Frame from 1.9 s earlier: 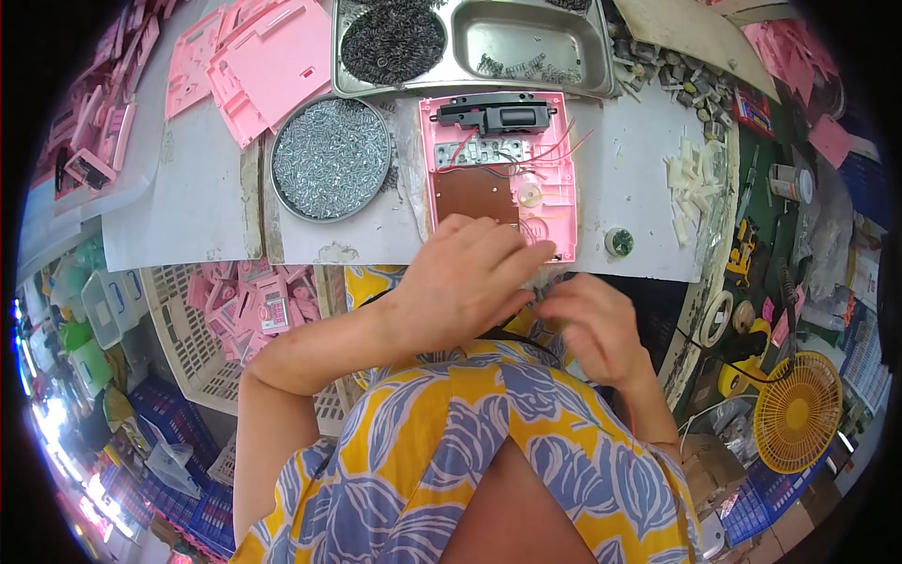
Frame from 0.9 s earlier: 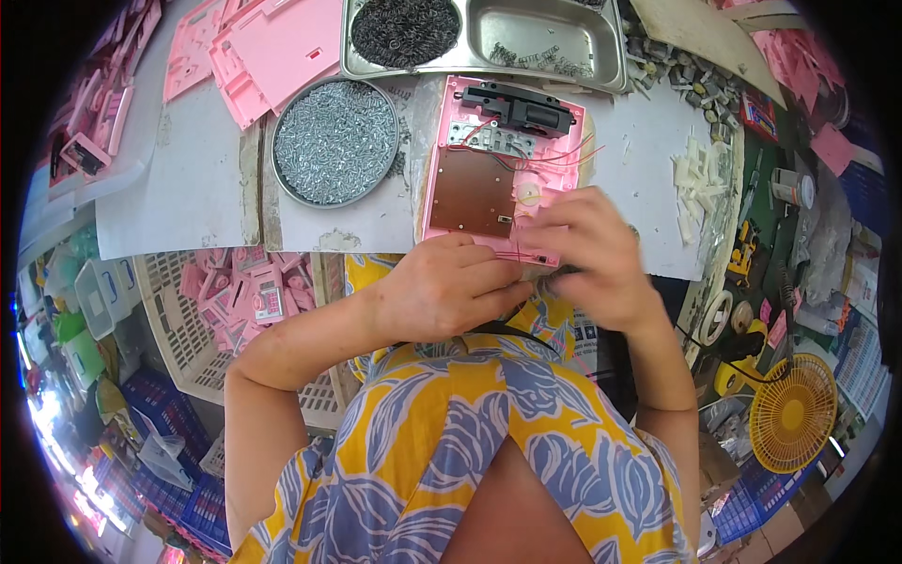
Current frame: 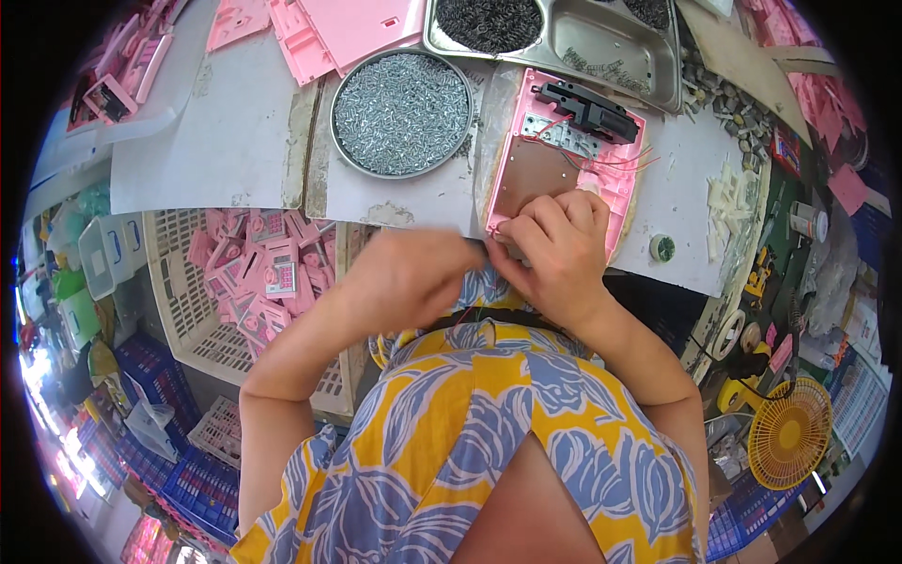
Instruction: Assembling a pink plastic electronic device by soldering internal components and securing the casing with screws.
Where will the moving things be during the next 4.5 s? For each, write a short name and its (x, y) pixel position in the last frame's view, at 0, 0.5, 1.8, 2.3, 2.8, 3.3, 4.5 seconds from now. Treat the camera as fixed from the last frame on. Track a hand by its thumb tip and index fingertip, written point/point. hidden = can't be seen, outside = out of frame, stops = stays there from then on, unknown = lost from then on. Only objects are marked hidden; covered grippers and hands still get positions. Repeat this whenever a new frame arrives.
left hand: (474, 281)/(477, 265) (489, 250)/(497, 233) (491, 253)/(501, 231) (494, 252)/(502, 234) (492, 250)/(499, 232) (483, 248)/(499, 232) (627, 187)/(628, 188)
right hand: (500, 243)/(510, 229) (729, 7)/(729, 1) (593, 239)/(603, 229) (589, 240)/(600, 227) (589, 238)/(592, 216) (701, 215)/(707, 202) (673, 249)/(686, 215)

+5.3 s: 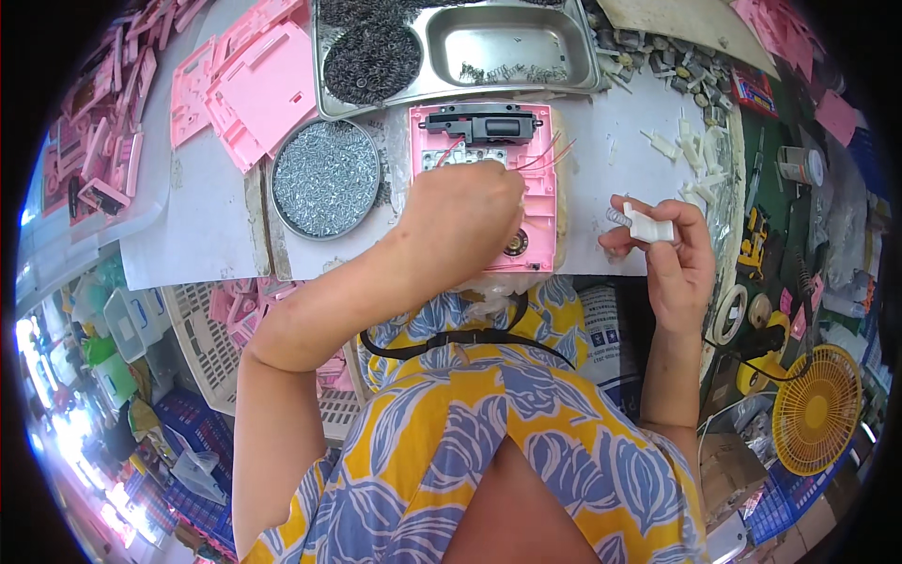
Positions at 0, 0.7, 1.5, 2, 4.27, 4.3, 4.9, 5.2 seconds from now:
white plastic latch: (648, 227) (533, 208) stops
small silver motor: hidden hidden (699, 109) (665, 113) (621, 243) (622, 241) (572, 258) (568, 270)
small metal spring: (616, 217) (505, 205) hidden hidden hidden hidden hidden (500, 206)
left hand: (514, 205)/(498, 201) (484, 241)/(487, 230) (491, 246)/(499, 231) (538, 193)/(544, 162) (508, 241)/(519, 229) (511, 250)/(521, 237) (542, 279)/(539, 231) (533, 269)/(535, 247)
right hand: (658, 246)/(650, 211) (559, 219)/(556, 196) (681, 110)/(681, 97) (652, 126)/(662, 107) (623, 253)/(622, 222) (622, 253)/(621, 222) (565, 285)/(560, 226) (555, 286)/(567, 238)

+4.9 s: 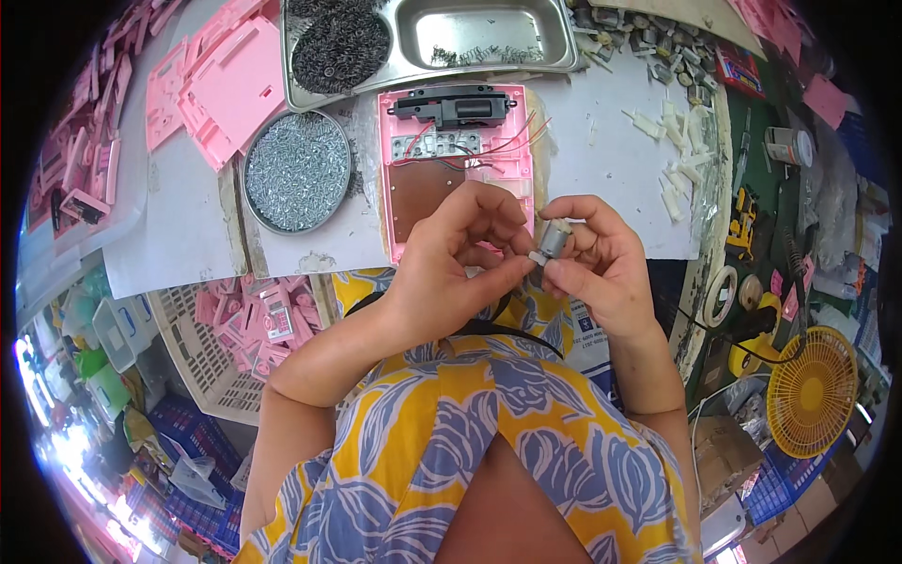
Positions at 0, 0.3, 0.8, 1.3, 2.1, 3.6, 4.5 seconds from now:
small silver motor: (552, 241) (548, 253) (534, 267) (549, 240) (522, 158) hidden hidden
left hand: (521, 264)/(516, 214) (511, 254)/(512, 231) (500, 265)/(503, 251) (490, 245)/(487, 214) (438, 163)/(431, 150) (457, 164)/(456, 145) (422, 193)/(420, 182)
right hand: (546, 269)/(539, 208) (535, 270)/(546, 220) (531, 288)/(540, 256) (546, 259)/(549, 244) (526, 175)/(533, 144) (504, 156)/(508, 147) (490, 160)/(493, 146)

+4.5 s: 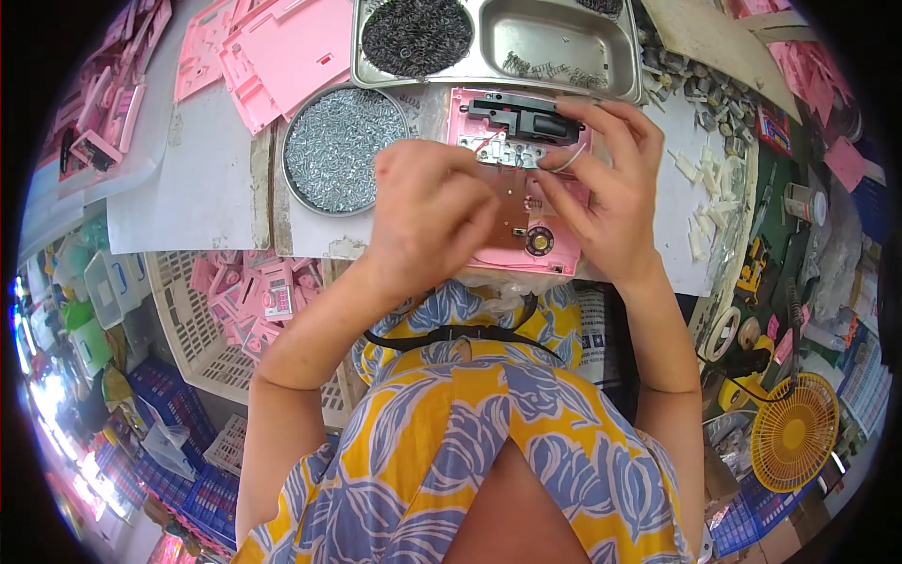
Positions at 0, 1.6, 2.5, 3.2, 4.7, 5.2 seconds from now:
black-handled soldering iron: hidden hidden (720, 262) (648, 260) (661, 255) (649, 251)
left hand: (478, 197)/(483, 186) (542, 197)/(542, 189) (554, 191)/(556, 180) (553, 180)/(557, 166) stops
right hand: (549, 177)/(556, 164) (776, 335)/(777, 332) (720, 279)/(734, 256) (629, 258)/(650, 237) (646, 258)/(669, 239) (630, 253)/(653, 230)

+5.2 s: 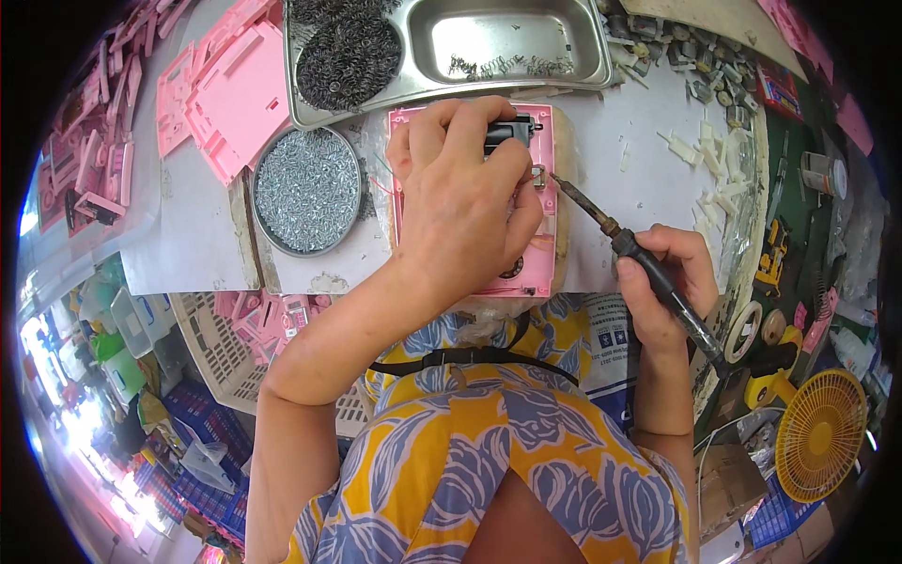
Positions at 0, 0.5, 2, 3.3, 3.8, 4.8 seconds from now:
black-handled soldering iron: (638, 258) (631, 250) (662, 253) (633, 184) (602, 243) (598, 240)
left hand: (518, 188)/(512, 176) (518, 187)/(512, 175) (501, 194)/(478, 154) (470, 168)/(460, 165) stops
right hand: (616, 263)/(641, 233) (610, 255)/(633, 226) (649, 260)/(677, 233) (603, 207)/(620, 149) (585, 250)/(602, 213) (578, 250)/(587, 215)

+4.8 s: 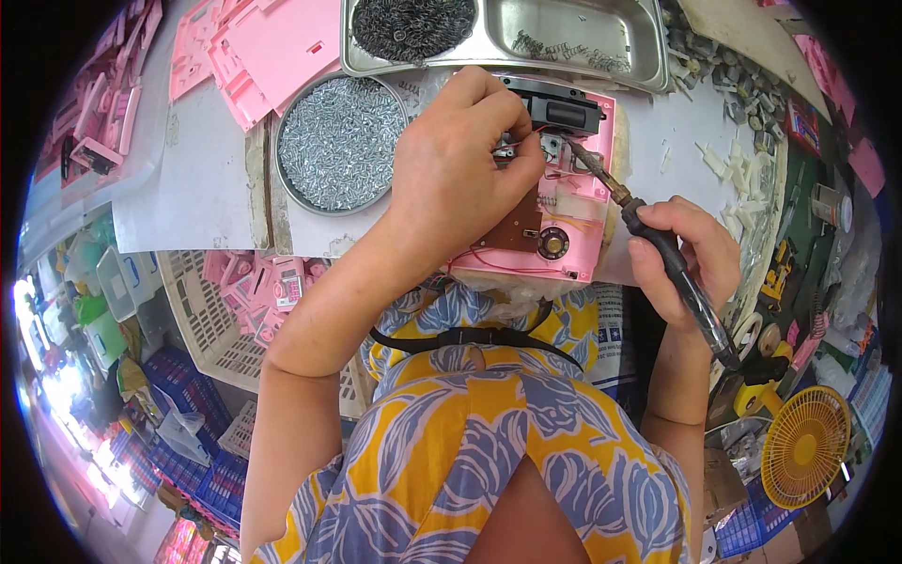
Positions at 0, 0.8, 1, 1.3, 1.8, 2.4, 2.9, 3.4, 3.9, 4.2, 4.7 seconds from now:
black-handled soldering iron: (650, 234) (642, 225) (644, 223) (645, 223) (678, 249) (711, 250) (717, 257) (711, 253) (676, 321) (657, 318) (661, 315)
left hand: (527, 142)/(515, 136) (531, 141)/(518, 134) (529, 139)/(518, 132) (530, 137)/(519, 132) (526, 132)/(516, 126) (563, 231)/(569, 206) (561, 226)/(572, 218) (554, 228)/(563, 220) (544, 236)/(561, 225) stops
right hand: (628, 240)/(645, 209) (616, 224)/(630, 193) (617, 221)/(632, 190) (619, 221)/(634, 191) (662, 257)/(681, 225) (698, 259)/(719, 230) (709, 264)/(731, 237) (699, 258)/(722, 228) (665, 326)/(679, 296) (641, 325)/(650, 298) (647, 319)/(657, 290)

